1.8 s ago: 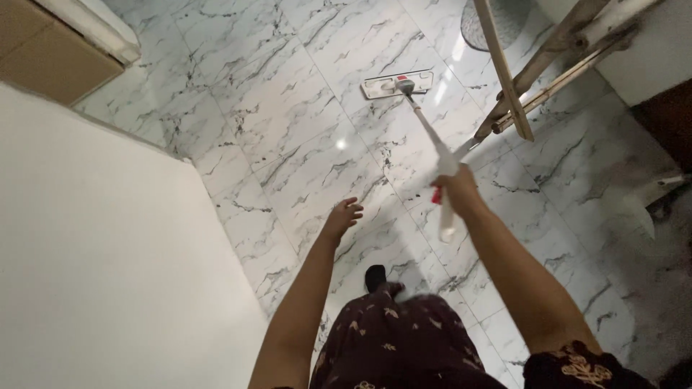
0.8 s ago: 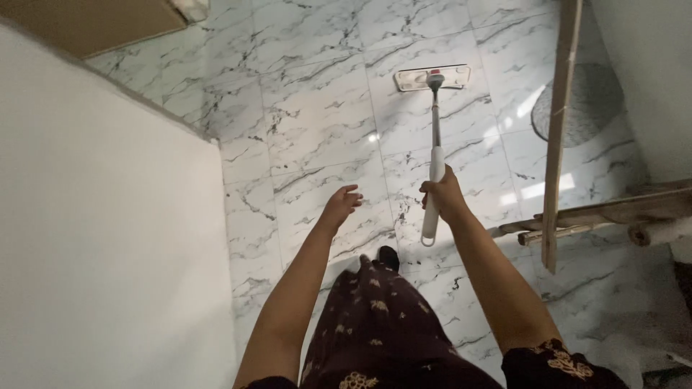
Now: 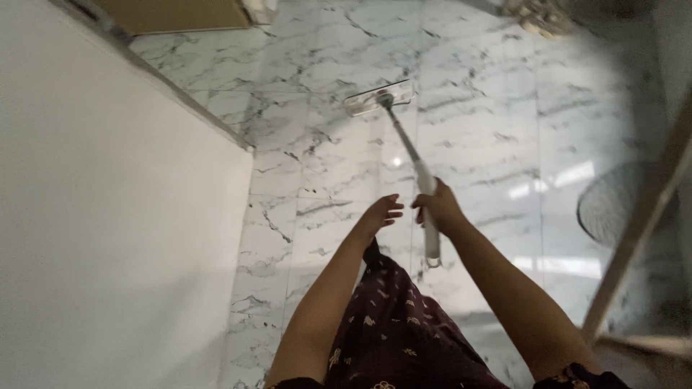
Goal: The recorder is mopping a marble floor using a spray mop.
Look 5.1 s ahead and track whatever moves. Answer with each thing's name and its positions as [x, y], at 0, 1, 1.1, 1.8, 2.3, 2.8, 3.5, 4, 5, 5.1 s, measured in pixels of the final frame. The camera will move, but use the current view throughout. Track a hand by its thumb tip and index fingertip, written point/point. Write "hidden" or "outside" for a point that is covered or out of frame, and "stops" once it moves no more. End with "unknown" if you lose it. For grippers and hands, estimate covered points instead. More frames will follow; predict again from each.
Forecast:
white spray mop: [415, 162] [347, 28] [354, 10] outside outside outside outside outside outside outside
left hand: [394, 196]/[399, 195] [356, 70]/[352, 63] [365, 53]/[361, 46] outside outside outside outside outside outside/[223, 2] outside/[200, 0]
right hand: [415, 202]/[423, 182] [410, 113]/[416, 124] [419, 110]/[424, 120] [406, 23]/[412, 25] [430, 38]/[436, 42] outside/[424, 3] outside outside [220, 3]/[220, 6] [205, 7]/[201, 10]

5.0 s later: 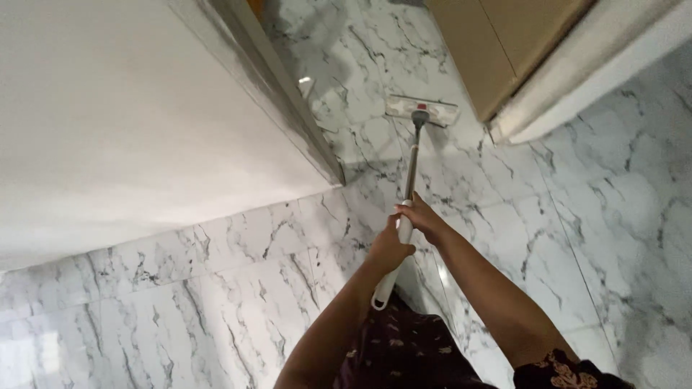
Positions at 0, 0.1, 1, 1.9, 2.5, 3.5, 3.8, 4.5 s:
white spray mop: [409, 194] [400, 169] [375, 26] outside outside outside outside outside
left hand: [415, 250]/[395, 211] [397, 225]/[380, 190] [399, 45]/[378, 47] outside outside outside outside outside
right hand: [394, 206]/[407, 189] [385, 187]/[395, 167] [415, 42]/[408, 49] outside outside outside outside outside

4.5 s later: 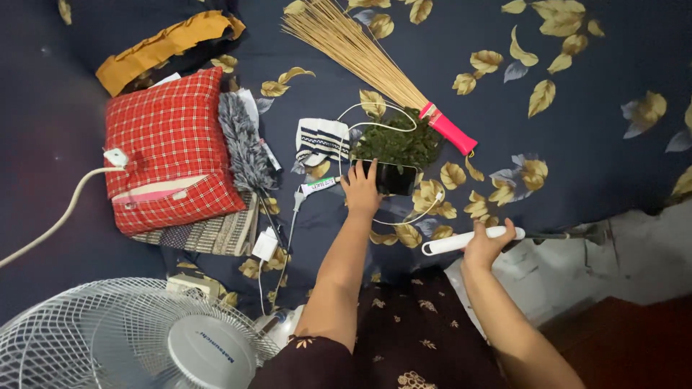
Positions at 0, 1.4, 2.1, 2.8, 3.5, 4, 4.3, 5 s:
white spray mop: [524, 234] [564, 300] [649, 335] [660, 273] outside outside outside [586, 311]
left hand: [382, 195]/[373, 157] [495, 333]/[531, 309] [566, 365]/[597, 349] [599, 301]/[614, 292] outside outside [644, 303]/[644, 292] [537, 333]/[553, 314]
right hand: [475, 219]/[507, 218] [542, 294]/[551, 284] [615, 319]/[615, 317] [621, 262]/[622, 258] outside outside [655, 359]/[674, 369] outside

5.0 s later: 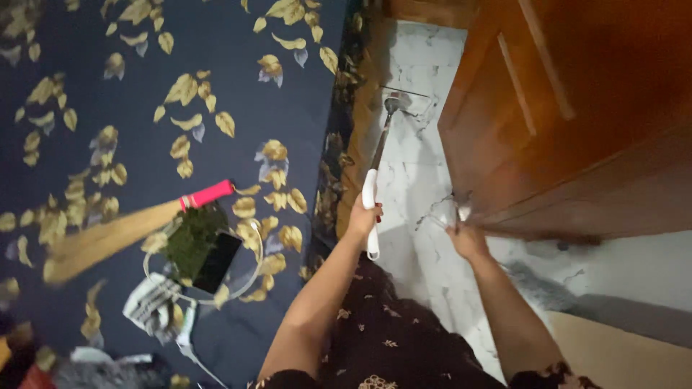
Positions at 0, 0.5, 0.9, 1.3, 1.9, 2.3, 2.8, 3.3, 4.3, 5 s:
white spray mop: [374, 168] [416, 223] [407, 263] [402, 291] outside outside outside outside outside outside
left hand: [381, 209]/[374, 190] [431, 262]/[417, 246] [421, 306]/[408, 288] [416, 330]/[408, 321] outside outside outside outside outside outside
right hand: [448, 229]/[457, 227] [495, 300]/[502, 291] [481, 320]/[487, 310] [477, 345]/[483, 331] outside outside outside outside outside outside

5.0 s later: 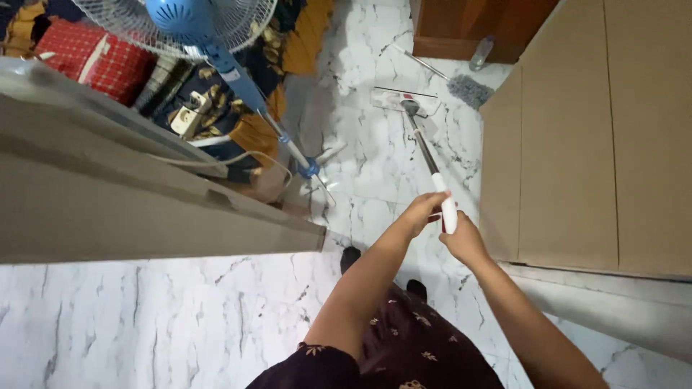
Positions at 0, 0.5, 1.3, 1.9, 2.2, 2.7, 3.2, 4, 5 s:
white spray mop: [431, 164] [410, 191] [382, 105] [421, 106] [432, 120] [430, 173] [423, 296] outside outside
left hand: [450, 195]/[453, 199] [428, 203]/[431, 206] [404, 119]/[380, 117] [437, 123]/[422, 123] [395, 198]/[376, 174] [379, 274]/[365, 246] [357, 367]/[333, 346] outside outside
right hand: [441, 236]/[448, 223] [448, 259]/[443, 236] [408, 154]/[407, 129] [446, 163]/[444, 142] [445, 176]/[445, 161] [437, 224]/[442, 210] [434, 360]/[437, 340] outside outside

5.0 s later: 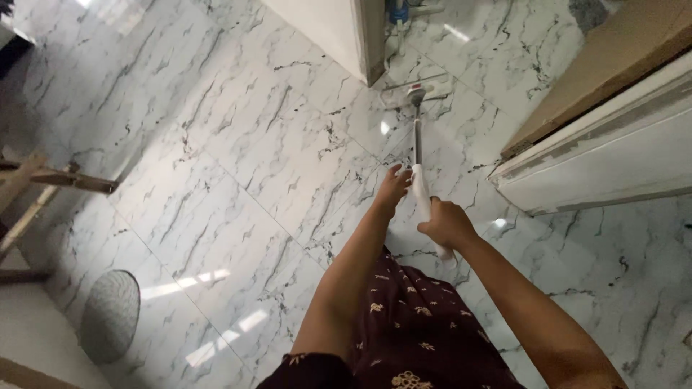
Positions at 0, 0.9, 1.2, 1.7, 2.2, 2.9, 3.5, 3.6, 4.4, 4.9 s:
white spray mop: [417, 164] [314, 153] [307, 113] [335, 91] [368, 39] outside outside outside outside outside
left hand: [408, 169]/[403, 164] [321, 153]/[327, 153] [318, 119]/[319, 120] [355, 89]/[355, 94] [377, 37]/[381, 46] [286, 60]/[286, 66] [228, 39]/[230, 45] [222, 32]/[225, 37] outside/[145, 1] outside/[106, 5]
right hand: [422, 229]/[432, 212] [347, 207]/[350, 188] [341, 154]/[340, 134] [366, 126]/[368, 117] [402, 57]/[404, 55] [290, 19]/[294, 20] outside outside outside outside

